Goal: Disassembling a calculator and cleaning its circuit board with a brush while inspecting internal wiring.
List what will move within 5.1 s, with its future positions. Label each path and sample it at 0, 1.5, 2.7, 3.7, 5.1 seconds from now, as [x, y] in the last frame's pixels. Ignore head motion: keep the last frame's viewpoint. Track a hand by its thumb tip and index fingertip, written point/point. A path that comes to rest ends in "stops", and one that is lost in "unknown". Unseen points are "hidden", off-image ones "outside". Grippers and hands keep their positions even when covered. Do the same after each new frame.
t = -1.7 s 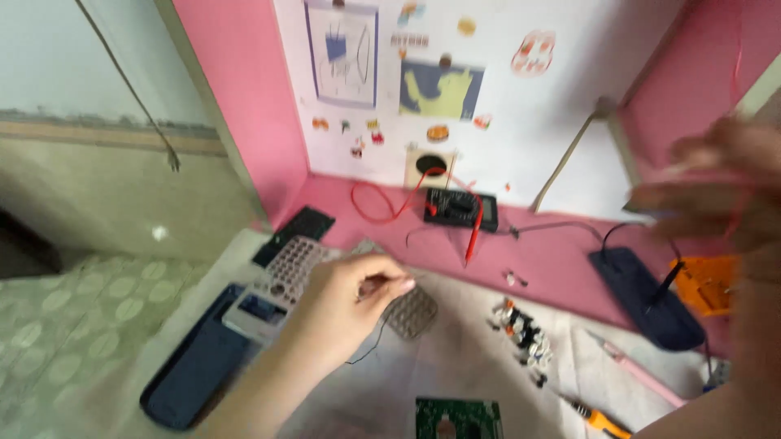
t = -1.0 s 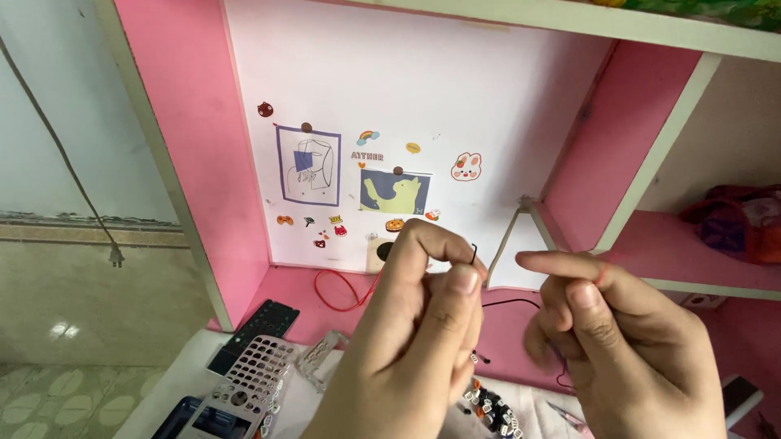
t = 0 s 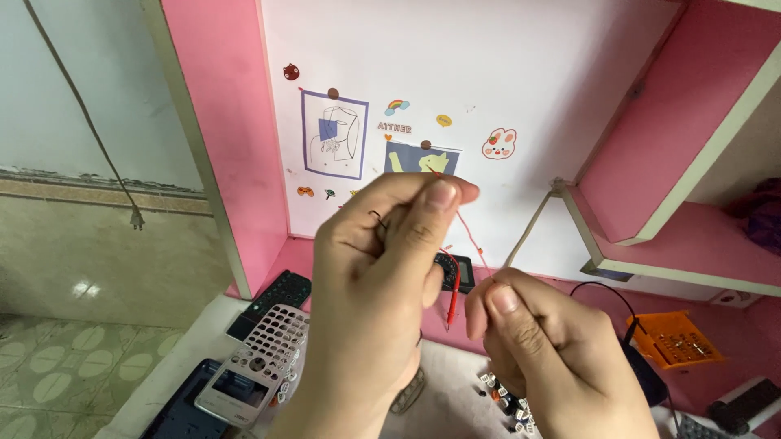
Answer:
thin black wire: [378, 219] hidden hidden hidden [574, 241]
thin red wire: [471, 238] [555, 218] [546, 221] [536, 272] [558, 242]
left hand: [444, 191]/[470, 202] [413, 176]/[488, 164] [428, 202]/[443, 243] [515, 232]/[508, 251] [564, 252]/[558, 257]
right hand: [495, 291]/[478, 344] [461, 281]/[517, 321] [572, 258]/[562, 329] [574, 290]/[552, 269] [578, 263]/[588, 243]

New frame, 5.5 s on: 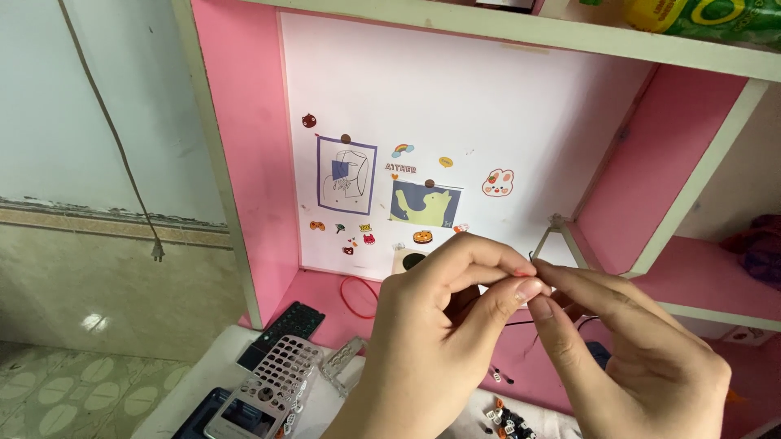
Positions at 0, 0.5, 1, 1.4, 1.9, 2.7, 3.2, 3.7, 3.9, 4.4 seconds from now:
thin black wire: [533, 257] [533, 266] [534, 275] [534, 282] [536, 283] [541, 286] [539, 304] [523, 304] [510, 286] [507, 257]
thin red wire: [525, 274] [523, 282] [520, 276] [540, 305] [538, 312] [545, 285] [571, 304] [519, 302] [510, 288] hidden
left hand: [528, 284]/[528, 281] [522, 280]/[526, 292] [524, 280]/[525, 289] [522, 280]/[526, 283] [514, 274]/[517, 275] [516, 296]/[537, 283] [535, 316]/[553, 306] [514, 301]/[510, 298] [500, 278]/[499, 281] [506, 268]/[503, 267]
right hand: [529, 297]/[538, 275] [523, 295]/[533, 278] [537, 300]/[567, 267] [520, 315]/[548, 294] [514, 299]/[529, 298] [546, 286]/[555, 287] [552, 307]/[575, 292] [537, 304]/[554, 300] [523, 292]/[532, 283] [491, 291]/[514, 251]

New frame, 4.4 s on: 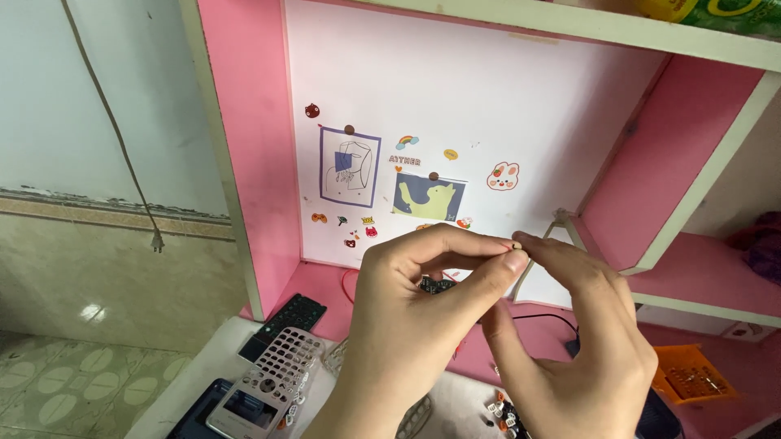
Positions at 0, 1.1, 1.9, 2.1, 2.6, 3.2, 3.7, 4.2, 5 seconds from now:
thin black wire: [517, 248] [518, 268] [512, 271] [508, 275] [513, 267] [514, 273] [515, 279] [504, 276] [513, 266]
thin red wire: hidden [513, 272] [510, 271] [506, 275] [514, 270] hidden hidden [499, 288] [502, 295]
left hand: [517, 258]/[514, 257] [497, 247]/[503, 260] [499, 251]/[493, 256] [487, 245]/[482, 256] [500, 258]/[501, 268] [492, 279]/[522, 279] [497, 273]/[502, 278] [481, 258]/[486, 264] [504, 275]/[532, 230]
right hand: [500, 283]/[524, 242] [543, 283]/[535, 282] [531, 280]/[514, 291] [486, 289]/[534, 246] [526, 276]/[519, 277] [530, 292]/[518, 311] [512, 295]/[515, 286] [518, 301]/[515, 305] [516, 292]/[518, 281]

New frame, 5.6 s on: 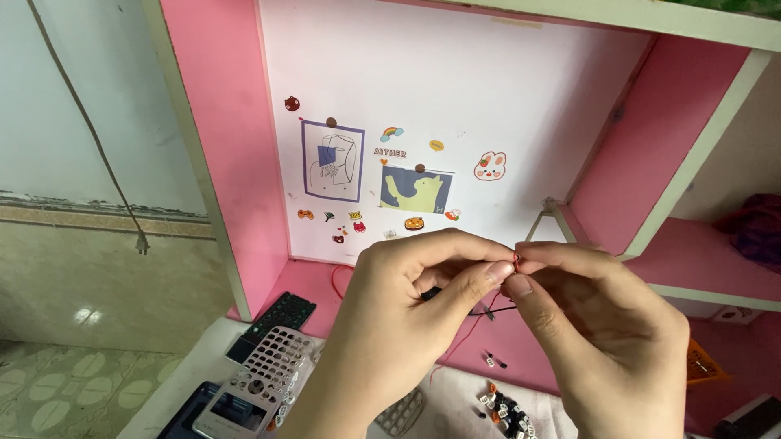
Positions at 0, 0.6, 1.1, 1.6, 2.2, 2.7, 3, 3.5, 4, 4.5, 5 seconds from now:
thin black wire: [515, 263] [519, 264] [502, 276] [500, 260] [500, 286] [502, 258] [501, 255] [495, 262] [501, 276] [493, 260] [506, 269]
thin red wire: [498, 295] [510, 292] [490, 292] [498, 262] [498, 271] [498, 278] [505, 275] [497, 276] [502, 274] [504, 266] [519, 270]
left hand: [507, 271]/[519, 267] [510, 270]/[517, 271] [493, 266]/[495, 272] [486, 252]/[491, 252] [502, 259]/[510, 244] [490, 255]/[507, 241] [483, 255]/[497, 251] [483, 263]/[495, 264] [482, 267]/[491, 279] [479, 259]/[487, 273] [485, 266]/[494, 272]
right hand: [510, 290]/[524, 259] [511, 286]/[526, 269] [512, 274]/[533, 263] [509, 269]/[581, 273] [515, 259]/[571, 271] [512, 264]/[526, 252] [521, 257]/[513, 260] [514, 255]/[508, 263] [527, 271]/[500, 281] [503, 255]/[509, 262] [519, 275]/[522, 269]

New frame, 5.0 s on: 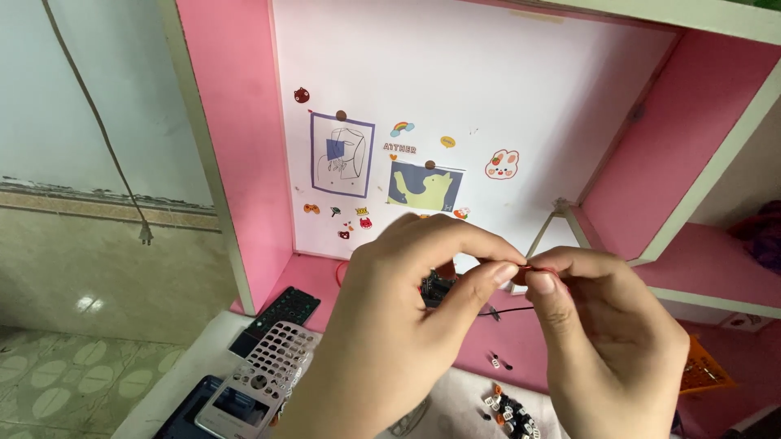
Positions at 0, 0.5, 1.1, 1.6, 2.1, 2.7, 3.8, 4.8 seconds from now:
thin black wire: [526, 268] [524, 267] [518, 273] [524, 275] [513, 268] [525, 283] [532, 288] [545, 287]
thin red wire: [539, 270] [540, 269] [523, 274] [529, 300] [517, 269] [529, 281] [534, 289] [548, 287]
left hand: [508, 264]/[517, 271] [503, 262]/[507, 273] [499, 263]/[505, 279] [503, 270]/[501, 289] [491, 272]/[475, 307] [499, 262]/[508, 287] [517, 273]/[519, 292] [527, 276]/[528, 287]
right hand: [537, 275]/[539, 269] [536, 277]/[567, 251] [528, 275]/[535, 274] [565, 276]/[555, 266] [513, 259]/[527, 263] [543, 282]/[534, 283] [543, 296]/[539, 294] [527, 297]/[562, 287]

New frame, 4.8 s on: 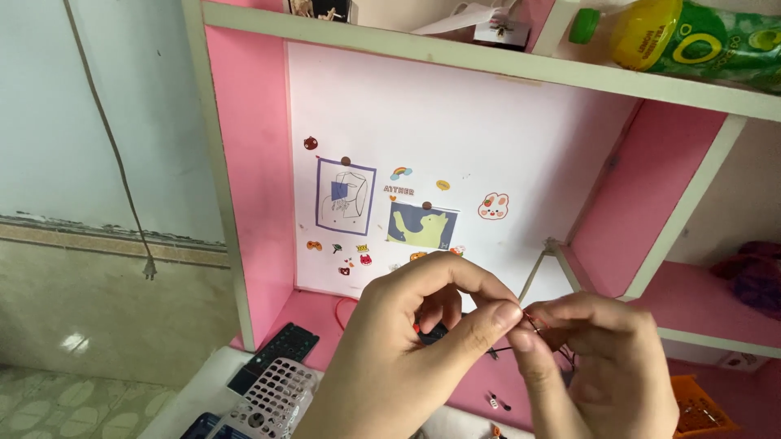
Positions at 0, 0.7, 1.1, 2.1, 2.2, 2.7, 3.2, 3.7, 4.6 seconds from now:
thin black wire: [530, 320] [529, 316] [523, 323] [519, 318] [522, 320] [514, 330] [519, 322] [537, 336] [535, 324]
right hand: [516, 329]/[546, 320] [539, 315]/[543, 316] [539, 329]/[531, 332] [529, 321]/[530, 320] [531, 321]/[529, 320] [508, 338]/[534, 316] [526, 334]/[516, 334] [550, 329]/[540, 319] [552, 320]/[556, 322]

